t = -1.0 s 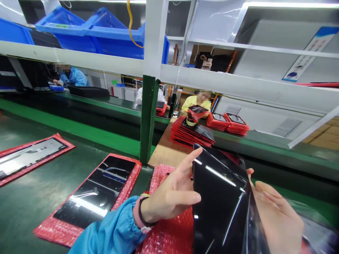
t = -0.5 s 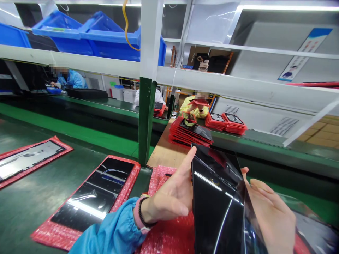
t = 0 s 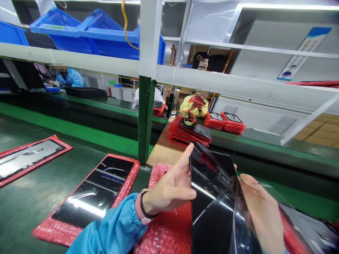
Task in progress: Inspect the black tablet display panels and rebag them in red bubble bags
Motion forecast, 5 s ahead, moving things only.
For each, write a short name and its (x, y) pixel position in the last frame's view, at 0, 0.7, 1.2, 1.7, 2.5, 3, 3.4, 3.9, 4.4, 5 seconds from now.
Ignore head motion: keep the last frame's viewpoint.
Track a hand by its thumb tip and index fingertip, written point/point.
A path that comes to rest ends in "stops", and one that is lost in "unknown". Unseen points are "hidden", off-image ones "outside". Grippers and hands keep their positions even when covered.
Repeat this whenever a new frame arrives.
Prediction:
black tablet display panel: (220, 206) (188, 230) outside outside outside (129, 231) (118, 218) (102, 199) stops
red bubble bag: (169, 227) (149, 229) outside outside outside (137, 248) (122, 248) (81, 248) stops
black tablet display panel: hidden hidden hidden hidden hidden outside (205, 245) outside outside (257, 170)
left hand: (200, 196)/(195, 143) (157, 195)/(154, 177) (162, 231)/(154, 230) (160, 231)/(153, 219) unknown
right hand: (243, 177)/(243, 176) (207, 187)/(206, 175) (198, 203)/(203, 181) (223, 211)/(217, 195) outside/(193, 230) (213, 231)/(220, 240) (214, 226)/(215, 217) (233, 220)/(216, 206) (236, 174)/(216, 168) (259, 201)/(252, 163)

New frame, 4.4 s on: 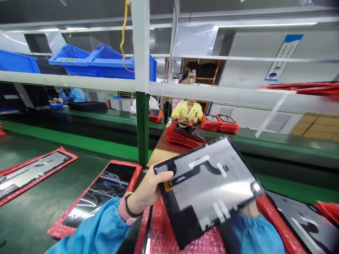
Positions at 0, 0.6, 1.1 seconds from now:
black tablet display panel: (208, 189) (202, 145) (200, 134)
left hand: (176, 172)/(178, 161) (170, 152)/(166, 144) (168, 153)/(167, 143)
right hand: (217, 163)/(204, 161) (227, 176)/(225, 151) (228, 168)/(230, 152)

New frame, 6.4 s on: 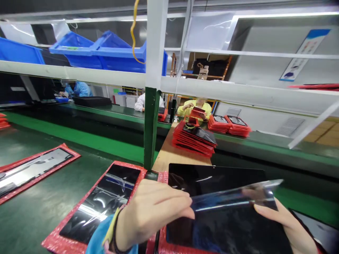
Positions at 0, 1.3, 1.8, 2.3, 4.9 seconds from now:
black tablet display panel: (225, 210) (234, 223) (232, 222) (230, 220) (210, 197)
left hand: (187, 211)/(200, 202) (196, 180)/(193, 187) (194, 175)/(189, 182) (189, 173)/(186, 180) unknown

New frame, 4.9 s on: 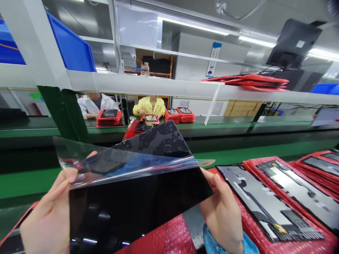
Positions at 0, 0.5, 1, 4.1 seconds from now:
black tablet display panel: (138, 194) (145, 197) (144, 201) (152, 207)
right hand: (213, 173)/(199, 166) (195, 183)/(188, 169) (180, 204)/(180, 170) (185, 172)/(188, 153)

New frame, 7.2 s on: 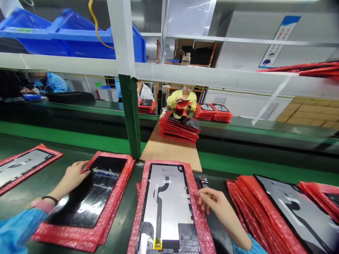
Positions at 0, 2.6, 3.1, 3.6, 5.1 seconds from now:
red bubble bag: (89, 199) (83, 197) stops
black tablet display panel: (167, 210) (121, 136) (141, 143) (155, 152) (170, 170)
left hand: (96, 165)/(95, 165) (97, 134)/(92, 124) (117, 137)/(114, 125) (136, 143)/(133, 131) (154, 152)/(149, 136)
right hand: (198, 192)/(197, 197) (194, 207)/(190, 201) unknown

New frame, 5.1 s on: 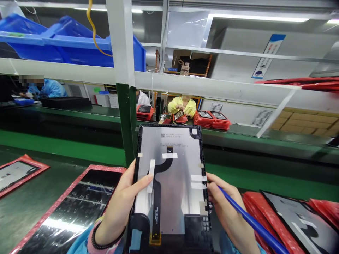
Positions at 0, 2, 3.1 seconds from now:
black tablet display panel: (171, 190) (195, 187) (156, 164)
blue pen: (252, 220) (243, 211) (201, 202)
left hand: (153, 171)/(148, 151) (160, 167)/(160, 173) (126, 197)/(129, 196)
right hand: (207, 180)/(200, 177) (223, 192)/(207, 172) (182, 192)/(207, 160)

